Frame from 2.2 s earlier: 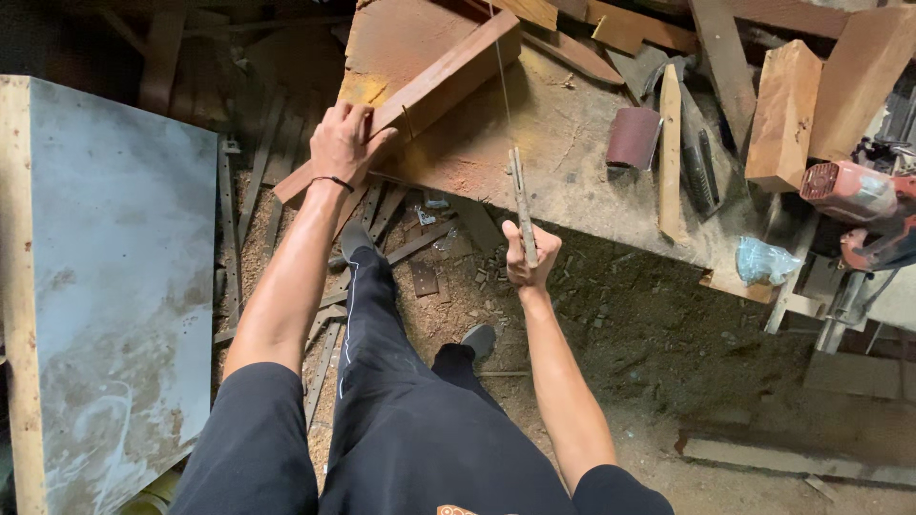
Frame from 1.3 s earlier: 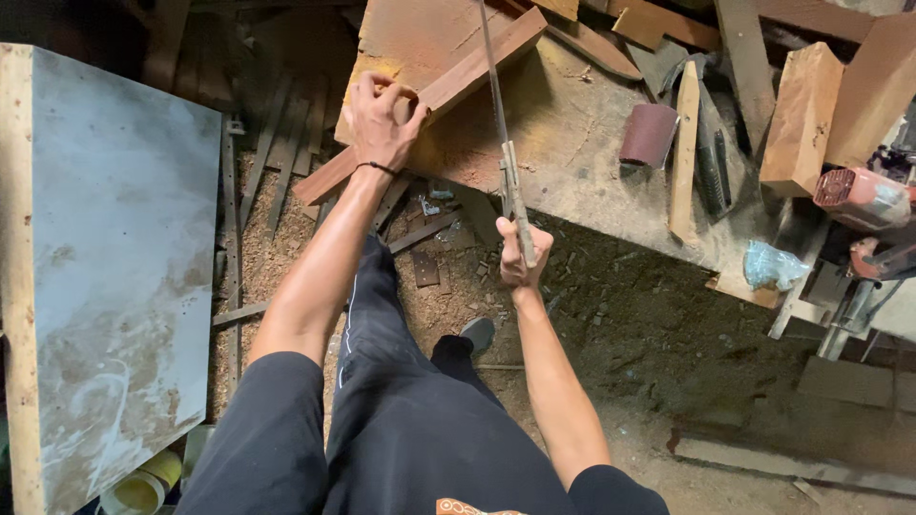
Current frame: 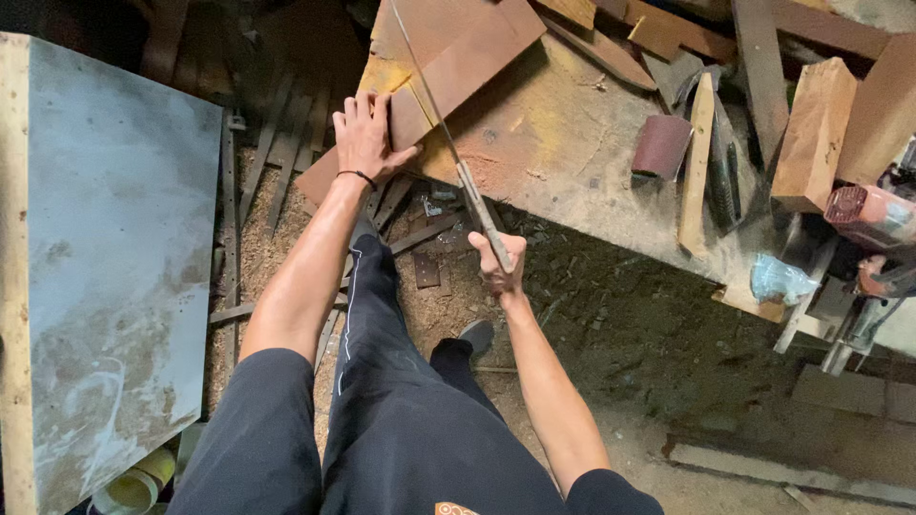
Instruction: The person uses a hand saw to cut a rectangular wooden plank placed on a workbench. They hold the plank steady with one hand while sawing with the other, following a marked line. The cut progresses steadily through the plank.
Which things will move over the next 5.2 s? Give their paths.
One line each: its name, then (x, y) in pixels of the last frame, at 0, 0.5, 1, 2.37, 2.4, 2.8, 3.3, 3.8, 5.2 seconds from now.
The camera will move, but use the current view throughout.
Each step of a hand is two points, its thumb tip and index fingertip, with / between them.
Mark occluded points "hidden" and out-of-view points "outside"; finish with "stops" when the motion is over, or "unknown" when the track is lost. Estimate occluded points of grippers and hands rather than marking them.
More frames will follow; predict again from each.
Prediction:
hand saw with wooden handle: (455, 154) (450, 162) (458, 172) (462, 179) (472, 193) (434, 130) (446, 172) (453, 179) (459, 180)
left hand: (413, 150)/(384, 93) (392, 96)/(383, 101) (382, 89)/(376, 99) (375, 90)/(373, 107) (375, 91)/(374, 108) (375, 87)/(373, 102) (377, 88)/(375, 100) stops
right hand: (474, 232)/(490, 255) (477, 239)/(493, 259) (490, 252)/(495, 272) (496, 261)/(499, 277) (508, 280)/(510, 295) (463, 214)/(466, 230) (467, 244)/(468, 256) (474, 253)/(483, 272) (485, 260)/(479, 268)

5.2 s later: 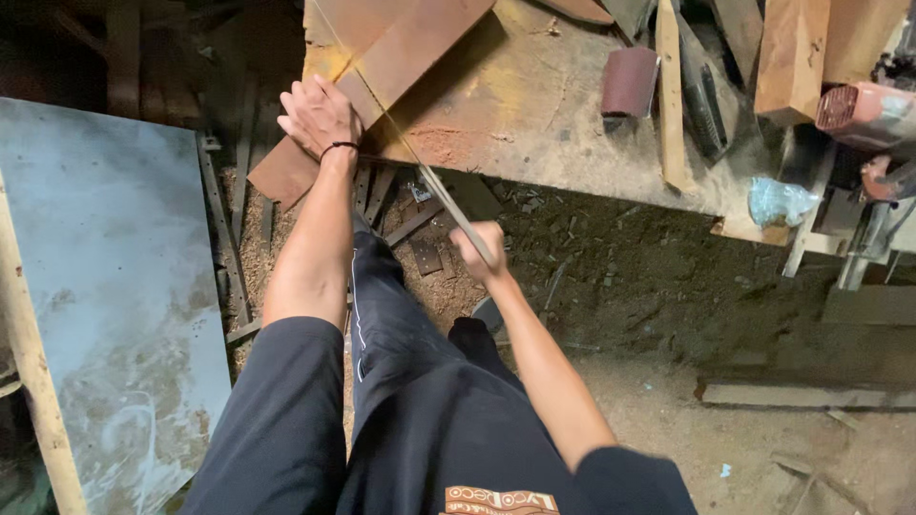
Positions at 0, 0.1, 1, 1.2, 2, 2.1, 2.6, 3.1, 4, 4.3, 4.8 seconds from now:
hand saw with wooden handle: (415, 157) (450, 211) (371, 95) (418, 164) (437, 192) (390, 122) (434, 179) (472, 234) (373, 93) (467, 237) (443, 194)
right hand: (457, 236)/(454, 245) (489, 286)/(485, 294) (421, 179)/(425, 199) (461, 246)/(465, 260) (473, 267)/(477, 287) (435, 207)/(441, 225) (476, 253)/(476, 265) (508, 301)/(506, 306) (420, 172)/(425, 190) (502, 306)/(498, 310) (482, 271)/(488, 291)

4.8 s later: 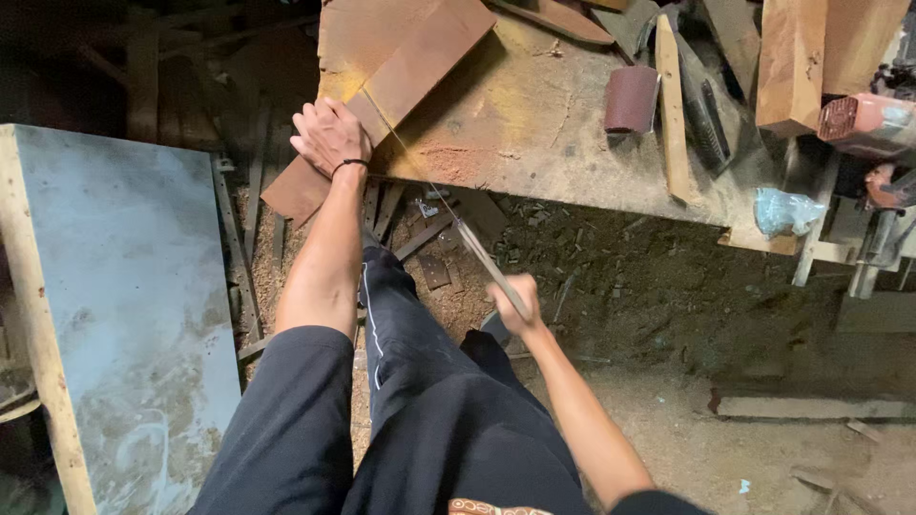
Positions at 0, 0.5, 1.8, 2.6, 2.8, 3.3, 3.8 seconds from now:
hand saw with wooden handle: (451, 212) (416, 158) (449, 212) (448, 212) (384, 119) (407, 161) (432, 192)
right hand: (490, 286)/(497, 306) (460, 231)/(461, 244) (488, 283)/(482, 289) (484, 285)/(483, 297) (432, 195)/(431, 213) (447, 233)/(449, 242) (472, 268)/(468, 276)

